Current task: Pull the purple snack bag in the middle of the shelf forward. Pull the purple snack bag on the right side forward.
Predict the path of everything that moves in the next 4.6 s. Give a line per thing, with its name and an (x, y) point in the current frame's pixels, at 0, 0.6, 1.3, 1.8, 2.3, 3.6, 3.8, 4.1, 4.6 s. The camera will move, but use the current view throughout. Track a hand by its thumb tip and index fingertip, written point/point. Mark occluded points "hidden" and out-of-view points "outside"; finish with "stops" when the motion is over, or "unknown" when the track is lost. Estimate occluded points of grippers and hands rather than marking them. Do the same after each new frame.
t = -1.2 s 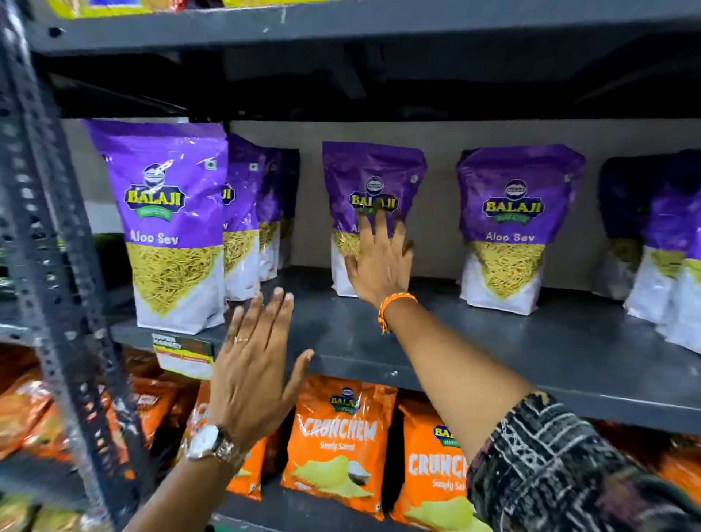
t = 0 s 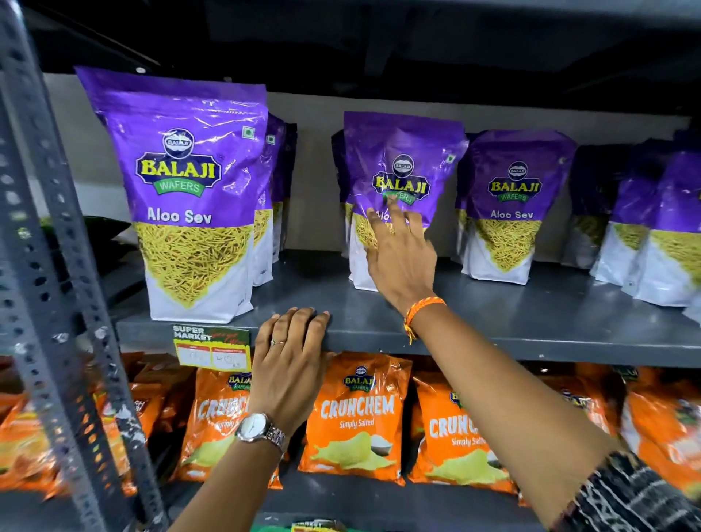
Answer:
purple Balaji Aloo Sev bag: (399, 203) (409, 208) (440, 218) (425, 218) (415, 215) stops
left hand: (324, 349)/(316, 317) (324, 352)/(315, 319) (327, 348)/(316, 317) (326, 348)/(317, 316) (325, 346)/(317, 316) (413, 368)/(392, 319) (488, 358)/(470, 304) (507, 359)/(487, 314) (497, 356)/(475, 323)
right hand: (371, 248)/(376, 212) (387, 257)/(393, 223) (416, 293)/(426, 251) (405, 281)/(416, 247) (395, 275)/(407, 242) (524, 239)/(531, 211) (545, 241)/(557, 205) (511, 246)/(531, 206) (488, 248)/(504, 207)

